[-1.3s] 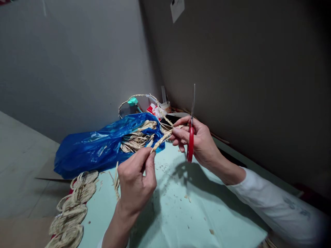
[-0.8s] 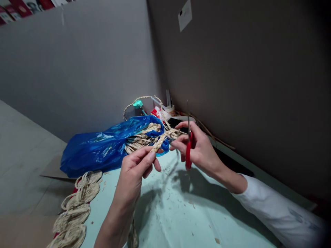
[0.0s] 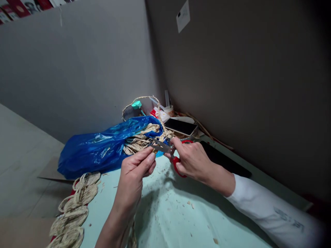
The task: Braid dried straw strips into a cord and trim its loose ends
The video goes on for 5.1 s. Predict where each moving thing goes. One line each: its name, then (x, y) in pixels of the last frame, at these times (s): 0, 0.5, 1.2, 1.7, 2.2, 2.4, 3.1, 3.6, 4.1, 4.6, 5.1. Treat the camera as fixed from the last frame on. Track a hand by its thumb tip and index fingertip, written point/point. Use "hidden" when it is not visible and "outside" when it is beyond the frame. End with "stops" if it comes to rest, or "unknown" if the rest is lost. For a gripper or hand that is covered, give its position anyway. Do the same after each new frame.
red-handled scissors: (172, 151) (188, 136) (214, 122) (184, 133) (192, 132) (197, 136) (175, 150) (173, 152) (173, 153) (171, 155) (181, 148)
braided straw cord: (164, 136) (167, 140) (175, 130) (168, 145) (164, 134) (159, 132) (156, 132) (158, 135) (162, 135) (164, 135) (159, 132)
left hand: (157, 154)/(159, 153) (160, 158)/(162, 152) (149, 154)/(157, 145) (161, 158)/(169, 155) (148, 149)/(149, 149) (141, 147)/(143, 150) (145, 147)/(148, 151) (147, 149)/(150, 150) (152, 153)/(156, 156) (151, 153)/(156, 159) (142, 146)/(145, 144)
right hand: (174, 154)/(173, 148) (173, 137)/(176, 129) (189, 122)/(195, 117) (175, 138)/(177, 134) (176, 137)/(184, 122) (175, 145)/(186, 123) (173, 157)/(176, 149) (171, 160)/(175, 152) (176, 160)/(173, 153) (179, 159)/(175, 155) (168, 155)/(175, 148)

